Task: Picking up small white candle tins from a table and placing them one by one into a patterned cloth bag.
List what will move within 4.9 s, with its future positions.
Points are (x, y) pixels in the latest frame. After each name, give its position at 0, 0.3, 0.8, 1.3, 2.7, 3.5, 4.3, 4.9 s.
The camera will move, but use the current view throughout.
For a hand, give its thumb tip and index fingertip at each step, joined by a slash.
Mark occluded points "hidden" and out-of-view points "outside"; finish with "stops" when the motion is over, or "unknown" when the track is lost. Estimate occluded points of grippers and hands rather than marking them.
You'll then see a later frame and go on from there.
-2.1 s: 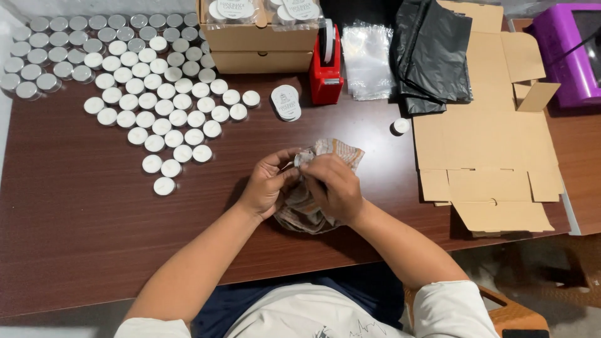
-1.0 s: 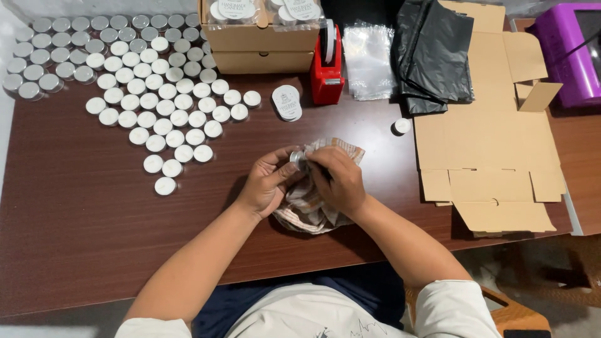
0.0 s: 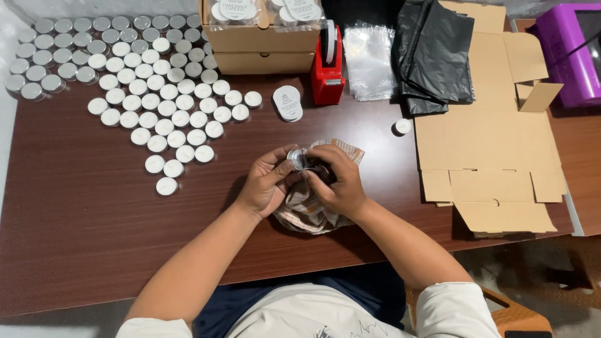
left hand: (293, 161)/(297, 146) (291, 159)/(295, 143) (300, 168)/(297, 146) (302, 166)/(299, 146) (307, 168)/(305, 149) (298, 153)/(305, 145) stops
right hand: (306, 170)/(309, 149) (302, 179)/(306, 152) (311, 159)/(307, 151) (307, 167)/(304, 162) (309, 167)/(304, 162) (306, 161)/(300, 157) (315, 158)/(309, 152) (307, 161)/(304, 153)

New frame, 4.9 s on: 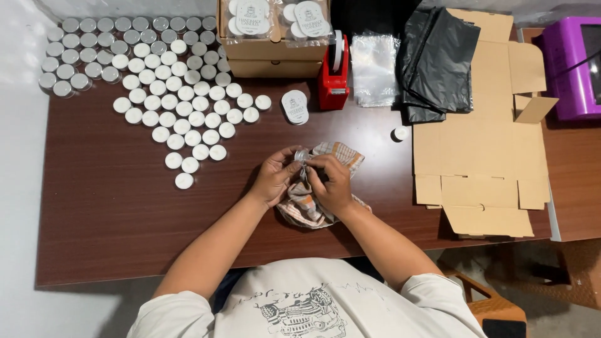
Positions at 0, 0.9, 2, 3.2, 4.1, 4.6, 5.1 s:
white tealight candle tin: (301, 157) (303, 162) (304, 166) (304, 164) (305, 163) (306, 169) (304, 163)
left hand: (303, 163)/(302, 147) (298, 156)/(306, 154) stops

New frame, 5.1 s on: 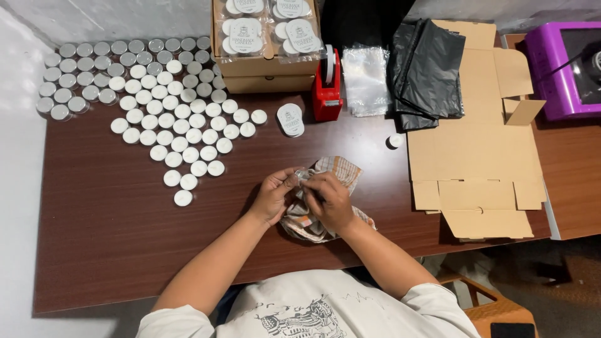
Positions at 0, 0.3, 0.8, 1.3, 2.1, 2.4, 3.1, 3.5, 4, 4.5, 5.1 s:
white tealight candle tin: (301, 176) (302, 175) (304, 181) (303, 175) (303, 178) (304, 178) (303, 180) (308, 186) (305, 180) (301, 173) (297, 172)
left hand: (298, 173)/(304, 168) (296, 172)/(304, 169) (301, 178)/(307, 172) (305, 182)/(304, 167) (307, 184)/(305, 167) (309, 184)/(307, 166) (302, 190)/(303, 168) (309, 195)/(308, 171) (308, 190)/(306, 170) (300, 177)/(301, 163) (295, 173)/(296, 163)
right hand: (306, 187)/(302, 182) (306, 187)/(302, 182) (313, 178)/(310, 172) (309, 185)/(306, 179) (308, 185)/(305, 180) (308, 186)/(306, 181) (308, 186)/(301, 187) (317, 176)/(310, 174) (310, 184)/(304, 183) (308, 184)/(303, 179) (313, 178)/(310, 171)

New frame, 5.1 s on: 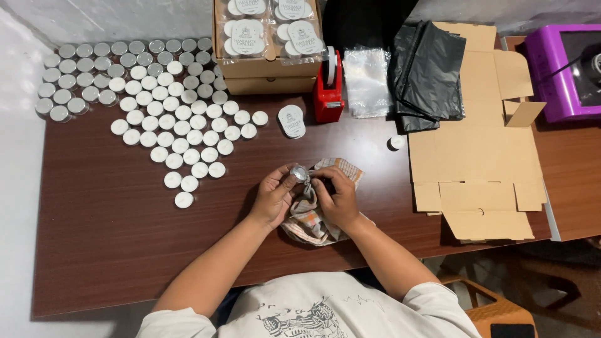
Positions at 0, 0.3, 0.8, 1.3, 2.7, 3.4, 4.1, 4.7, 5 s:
patterned checked cloth: (314, 210) (314, 211) (331, 203) (330, 203) (317, 208) stops
white tealight candle tin: (299, 174) (302, 179) (376, 146) stops
white tealight candle tin: (225, 146) (225, 146) (225, 146) (225, 146) (288, 173) (303, 180) (300, 178) (304, 182) (302, 183)
left hand: (296, 174)/(297, 164) (305, 181)/(302, 171) (320, 204)/(314, 183) (319, 199)/(314, 184) (293, 178)/(293, 162) (307, 187)/(307, 172) (302, 180)/(305, 170) stops
right hand: (315, 179)/(312, 173) (307, 186)/(305, 172) (381, 146)/(384, 140) (357, 152)/(359, 149) (315, 189)/(315, 184) (314, 177)/(308, 171) stops

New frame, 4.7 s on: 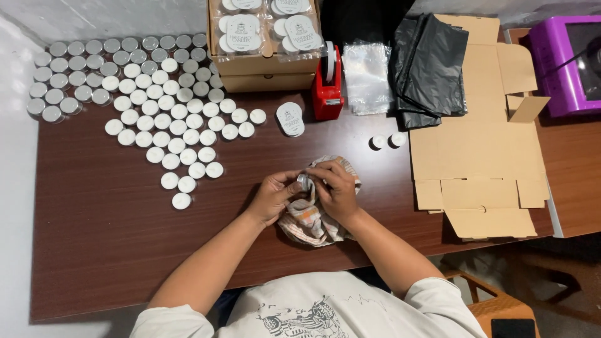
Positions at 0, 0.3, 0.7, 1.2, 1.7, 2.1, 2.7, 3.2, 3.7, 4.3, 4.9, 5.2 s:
left hand: (303, 183)/(306, 171) (302, 183)/(306, 173) (299, 180)/(304, 170) (301, 183)/(305, 174) (298, 181)/(301, 170) (306, 186)/(307, 173) (305, 187)/(304, 174) (300, 184)/(299, 168) (303, 186)/(304, 171) (307, 192)/(305, 173) (308, 198)/(305, 171) (311, 199)/(307, 173)

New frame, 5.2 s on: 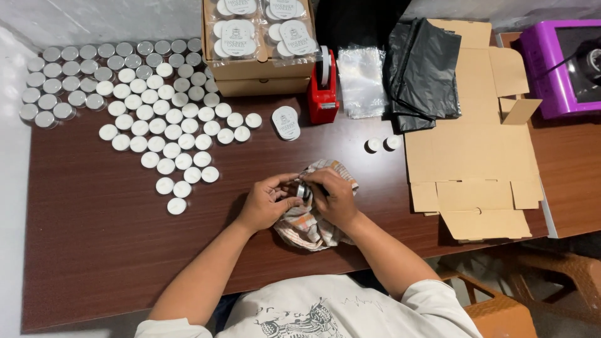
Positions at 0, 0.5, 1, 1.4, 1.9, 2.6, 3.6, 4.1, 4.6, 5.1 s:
white tealight candle tin: (302, 192) (294, 190) (298, 184) (296, 181) (297, 183) (297, 184) (295, 184) stops
left hand: (307, 202)/(302, 177) (301, 197)/(297, 171) (302, 192)/(299, 172) (299, 189)/(298, 172) (300, 188)/(298, 170) (302, 187)/(305, 174) (301, 182)/(309, 176) (291, 179)/(299, 173) (302, 189)/(301, 171) (298, 193)/(293, 172)
right hand: (309, 181)/(303, 180) (303, 194)/(296, 196) (309, 181)/(304, 179) (303, 190)/(295, 190) (310, 179)/(304, 175) (309, 180)/(299, 180) stops

